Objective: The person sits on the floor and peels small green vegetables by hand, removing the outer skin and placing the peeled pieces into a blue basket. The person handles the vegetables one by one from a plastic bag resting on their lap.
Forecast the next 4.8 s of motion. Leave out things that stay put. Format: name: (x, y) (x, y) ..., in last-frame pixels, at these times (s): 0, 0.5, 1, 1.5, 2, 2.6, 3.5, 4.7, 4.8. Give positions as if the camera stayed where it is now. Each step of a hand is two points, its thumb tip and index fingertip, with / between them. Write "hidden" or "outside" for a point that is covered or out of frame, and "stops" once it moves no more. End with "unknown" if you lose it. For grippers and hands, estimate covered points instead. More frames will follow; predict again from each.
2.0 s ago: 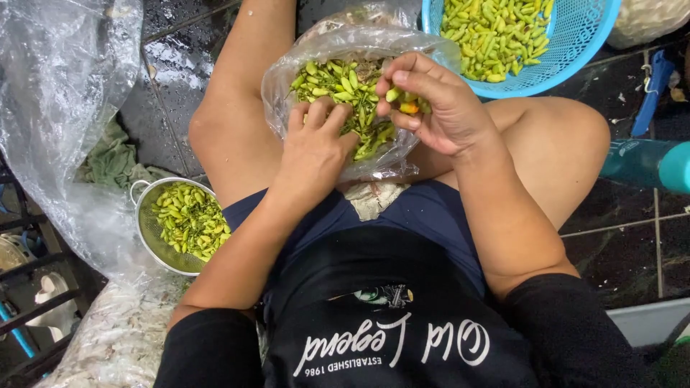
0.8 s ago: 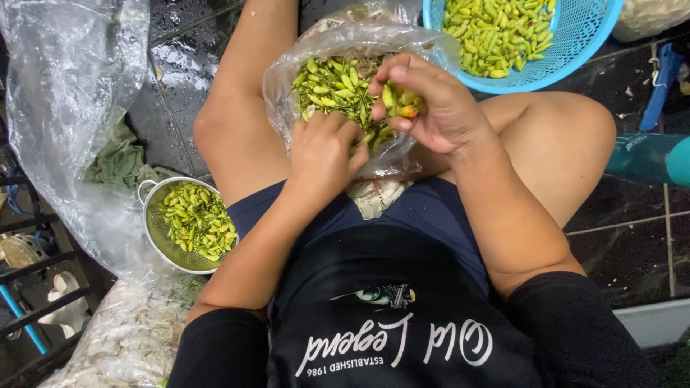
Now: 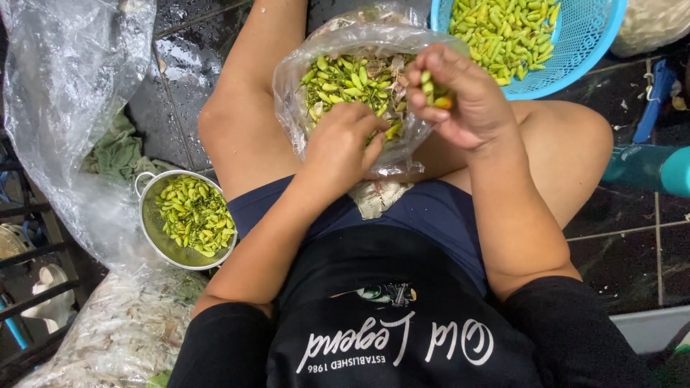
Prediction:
handful of green and orange chilies: (436, 95) (455, 79) (399, 97) (404, 99) (402, 97) (388, 117) (379, 102) hidden hidden
left hand: (384, 134)/(384, 129) (376, 129)/(372, 123) (368, 118)/(366, 99) (376, 124)/(377, 118) (368, 122)/(375, 117) (369, 122)/(369, 117) (347, 112)/(343, 105) (374, 182)/(385, 169) (362, 179)/(358, 189)
right hand: (427, 63)/(426, 74) (448, 44)/(452, 51) (373, 102)/(373, 96) (382, 104)/(380, 89) (380, 103)/(379, 90) (378, 99)/(372, 95) (359, 108)/(358, 97) (528, 34)/(541, 7) (508, 53)/(527, 17)

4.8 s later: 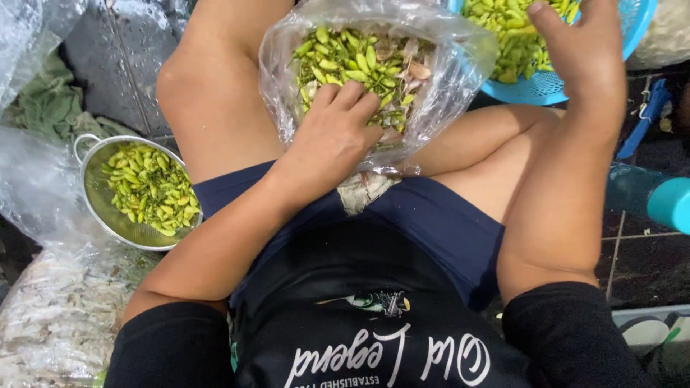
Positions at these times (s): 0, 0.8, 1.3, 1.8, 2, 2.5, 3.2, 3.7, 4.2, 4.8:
clear plastic bag of green chilies: (367, 82) (367, 82) (352, 65) stops
handful of green chilies: hidden hidden hidden (414, 95) (410, 89) (451, 74) (430, 105) (442, 84) (445, 87) (425, 88)
left hand: (362, 133)/(358, 142) (407, 69)/(405, 41) (388, 84)/(382, 79) (385, 82)/(384, 68) (379, 73)/(377, 74) (364, 70)/(386, 66) (376, 104)/(371, 101) (368, 79)/(375, 73) (402, 93)/(393, 87) (364, 90)/(362, 69)
right hand: (537, 6)/outside (427, 76)/(431, 70) (437, 106)/(420, 112) (379, 108)/(392, 71) (385, 94)/(391, 74) (441, 68)/(442, 39) (407, 115)/(413, 106) (433, 72)/(438, 73) (447, 69)/(429, 55) (424, 63)/(420, 61)

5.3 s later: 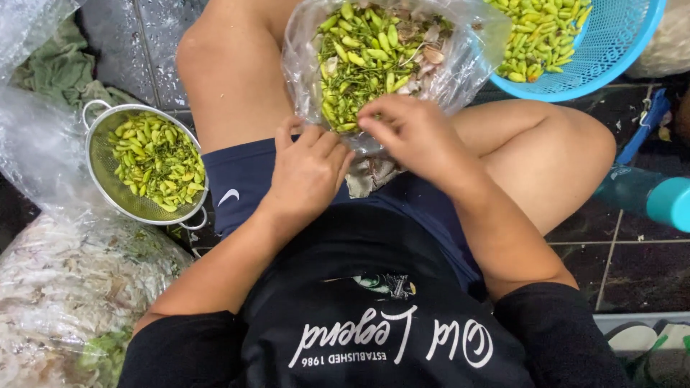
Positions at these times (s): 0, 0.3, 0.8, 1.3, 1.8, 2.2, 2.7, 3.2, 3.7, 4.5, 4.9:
clear plastic bag of green chilies: (383, 67) (384, 62) (387, 61) (396, 54) stops
handful of green chilies: hidden hidden hidden (466, 89) (446, 92) (447, 80) (464, 73) (423, 83) (421, 87) (443, 65) (407, 100)
left hand: (354, 150)/(341, 151) (346, 157)/(338, 153) (339, 111)/(334, 79) (419, 87)/(417, 71) (400, 109)/(393, 79) (382, 77)/(388, 82) (367, 92)/(374, 75) (374, 89)/(370, 85) (385, 96)/(383, 93) (364, 106)/(358, 107) (383, 117)/(387, 113)
right hand: (362, 115)/(358, 112) (348, 124)/(355, 125) (383, 107)/(384, 97) (436, 77)/(446, 71) (415, 90)/(424, 82) (413, 79)/(408, 71) (459, 78)/(463, 52) (385, 93)/(391, 76) (408, 80)/(406, 82) (416, 65)/(415, 60) (390, 86)/(385, 93)

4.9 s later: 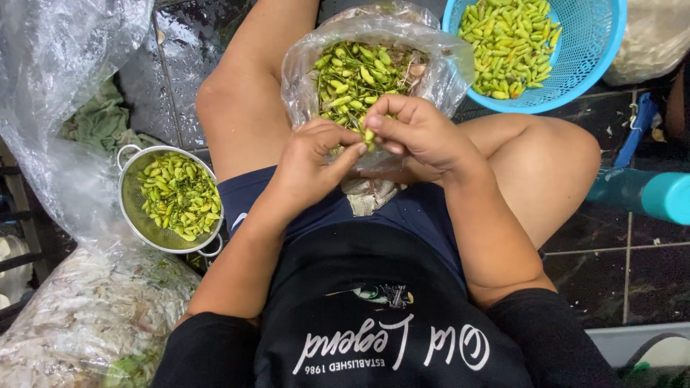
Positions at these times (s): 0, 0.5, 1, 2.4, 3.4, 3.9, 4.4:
handful of green chilies: (384, 131) (383, 138) (386, 121) (391, 116) (429, 100) (412, 103) (402, 106)
left hand: (364, 147)/(366, 144) (363, 153)/(363, 155) (346, 117)/(340, 123) (356, 108)/(355, 106) (385, 130)/(376, 124) (367, 129)/(362, 122) (372, 120)/(369, 120)
right hand: (367, 121)/(364, 127) (369, 116)/(359, 126) (361, 122)/(365, 117) (363, 125)/(366, 108) (407, 87)/(401, 90) (387, 105)/(388, 94) (382, 105)/(385, 108)

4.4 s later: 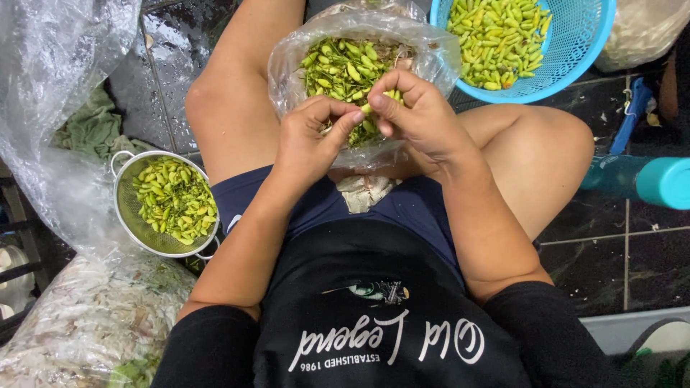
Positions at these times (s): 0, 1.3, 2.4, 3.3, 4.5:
handful of green chilies: (390, 99) (407, 102) (407, 104) (375, 111) (399, 108)
left hand: (361, 116)/(358, 115) (326, 120)/(342, 105) (320, 120)/(334, 104) (335, 105)/(336, 113) (340, 133)/(335, 133)
right hand: (370, 99)/(374, 102) (396, 70)/(391, 79) (386, 96)/(395, 88) (347, 115)/(347, 106) (390, 72)/(383, 91)

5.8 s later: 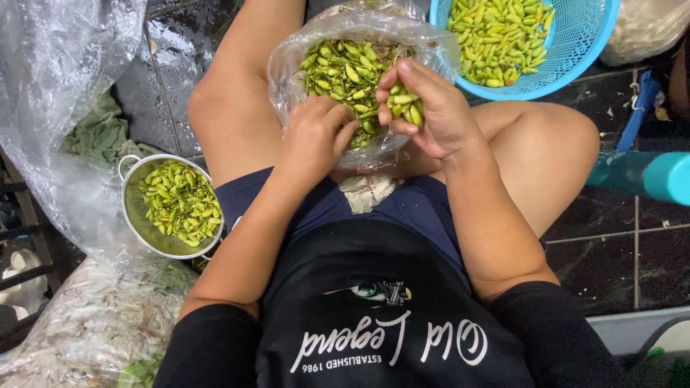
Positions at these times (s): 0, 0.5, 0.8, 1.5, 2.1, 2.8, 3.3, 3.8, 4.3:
handful of green chilies: (404, 105) (380, 105) (386, 100) (401, 93) (396, 107) (376, 114) (383, 111) (396, 101) (389, 113)
left hand: (356, 120)/(346, 123) (347, 121)/(344, 116) (352, 109)/(352, 107) (336, 130)/(338, 126) (348, 144)/(340, 139) (351, 136)/(347, 123) (344, 112)/(342, 109) (346, 128)/(334, 99) (360, 153)/(354, 149)
right hand: (397, 67)/(388, 85) (353, 108)/(353, 97) (356, 104)/(356, 96) (379, 85)/(374, 80) (369, 94)/(379, 99) (349, 117)/(347, 111) (351, 118)/(348, 109) (374, 93)/(377, 91) (373, 86)/(379, 92)

